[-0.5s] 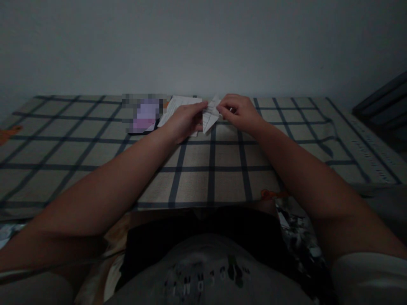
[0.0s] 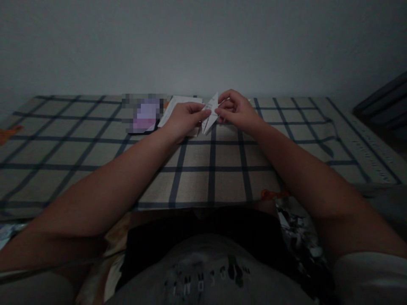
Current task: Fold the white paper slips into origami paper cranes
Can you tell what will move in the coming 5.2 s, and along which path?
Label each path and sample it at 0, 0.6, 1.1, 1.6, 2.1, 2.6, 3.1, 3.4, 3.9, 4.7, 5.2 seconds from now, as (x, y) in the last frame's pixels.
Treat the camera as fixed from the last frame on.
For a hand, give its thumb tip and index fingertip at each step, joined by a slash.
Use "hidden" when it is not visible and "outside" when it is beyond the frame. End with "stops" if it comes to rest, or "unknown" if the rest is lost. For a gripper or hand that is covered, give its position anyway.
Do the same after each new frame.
left hand: (212, 113)/(212, 112) (210, 114)/(208, 99) (208, 114)/(206, 97) (209, 116)/(206, 98) (209, 119)/(205, 97) (209, 113)/(204, 93) (211, 112)/(205, 93) (212, 115)/(208, 94) stops
right hand: (212, 112)/(215, 105) (212, 113)/(213, 99) (210, 120)/(208, 115) (211, 123)/(209, 121) (212, 123)/(211, 120) (212, 113)/(209, 112) (211, 110)/(212, 105) (214, 103)/(215, 105) (213, 105)/(210, 97) (212, 118)/(209, 112) (209, 123)/(209, 114)

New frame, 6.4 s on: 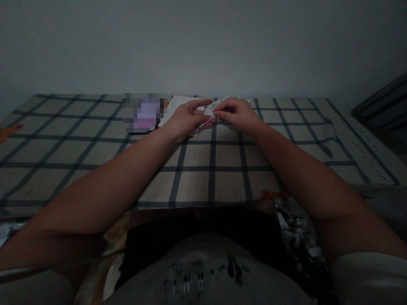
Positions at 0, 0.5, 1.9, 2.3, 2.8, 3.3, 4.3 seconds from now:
left hand: (211, 118)/(212, 102) (214, 119)/(212, 103) (214, 124)/(217, 125) (213, 124)/(218, 125) (213, 123)/(219, 123) (213, 122)/(218, 122) (212, 115)/(214, 120)
right hand: (214, 115)/(214, 115) (210, 115)/(213, 106) (216, 114)/(218, 103) (217, 115)/(218, 103) (217, 113)/(220, 101) (215, 113)/(219, 101) (213, 112)/(218, 105)

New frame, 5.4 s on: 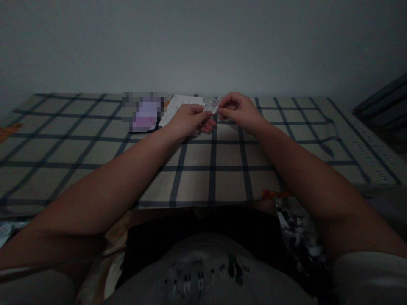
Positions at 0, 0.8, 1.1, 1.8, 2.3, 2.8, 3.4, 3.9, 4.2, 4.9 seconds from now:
left hand: (212, 113)/(214, 118) (214, 113)/(211, 113) (213, 108)/(207, 111) (213, 105)/(209, 114) (212, 100)/(208, 112) (212, 100)/(208, 110) (213, 109)/(206, 113) (212, 103)/(206, 110) (211, 106)/(208, 107) (210, 105)/(207, 100)
right hand: (215, 112)/(220, 107) (214, 113)/(218, 109) (214, 111)/(220, 108) (214, 116)/(218, 118) (214, 116)/(218, 118) (213, 117)/(218, 119) (213, 115)/(214, 116) stops

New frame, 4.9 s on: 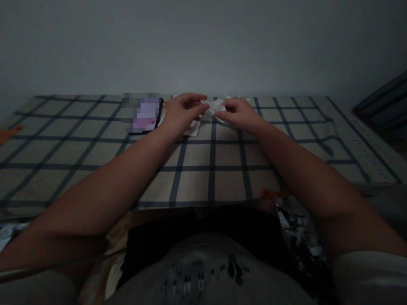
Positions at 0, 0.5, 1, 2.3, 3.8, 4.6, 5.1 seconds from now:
folded white printed paper: (216, 108) (217, 108) (217, 111) (214, 116) (213, 113) stops
left hand: (209, 106)/(206, 100) (206, 112)/(206, 107) (207, 116)/(206, 113) (206, 120)/(204, 120) (210, 119)/(209, 100) (212, 119)/(205, 119) (213, 119)/(206, 120)
right hand: (213, 115)/(215, 115) (217, 116)/(219, 116) (218, 119)/(219, 119) (218, 120)/(223, 121) (211, 120)/(216, 120) (211, 117)/(218, 118) (211, 117)/(220, 117)

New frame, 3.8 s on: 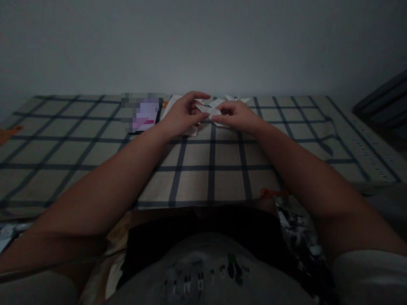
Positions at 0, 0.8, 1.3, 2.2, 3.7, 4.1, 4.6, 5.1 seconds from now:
folded white printed paper: (213, 113) (211, 113) (211, 112) (207, 104) (210, 111) (210, 109) (211, 108) (213, 113)
left hand: (210, 119)/(209, 100) (211, 119)/(205, 119) (213, 118)/(206, 120) unknown
right hand: (211, 119)/(215, 120) (211, 117)/(218, 118) (210, 117)/(220, 117) (211, 111)/(212, 100) (212, 120)/(210, 117) (212, 120)/(210, 116) (211, 119)/(212, 116) (210, 123)/(208, 113)

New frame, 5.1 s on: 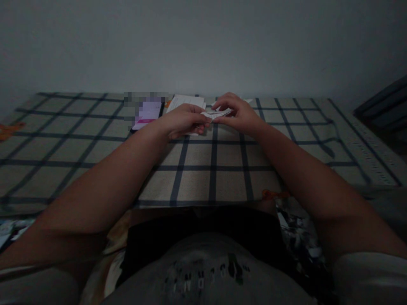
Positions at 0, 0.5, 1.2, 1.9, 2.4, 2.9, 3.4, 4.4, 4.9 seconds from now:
left hand: (211, 123)/(211, 121) (215, 121)/(214, 120) (215, 120)/(213, 119) (215, 116)/(210, 118) (213, 121)/(209, 123) (216, 120)/(211, 123) (215, 122)/(211, 125) (217, 123)/(211, 125) (217, 110)/(211, 114)
right hand: (212, 123)/(211, 113) (214, 120)/(215, 117) (216, 112)/(217, 109) (216, 111)/(219, 105) (215, 115)/(217, 105) (215, 113)/(215, 106) (217, 108)/(214, 106) (214, 113)/(215, 101) (210, 113)/(216, 119)

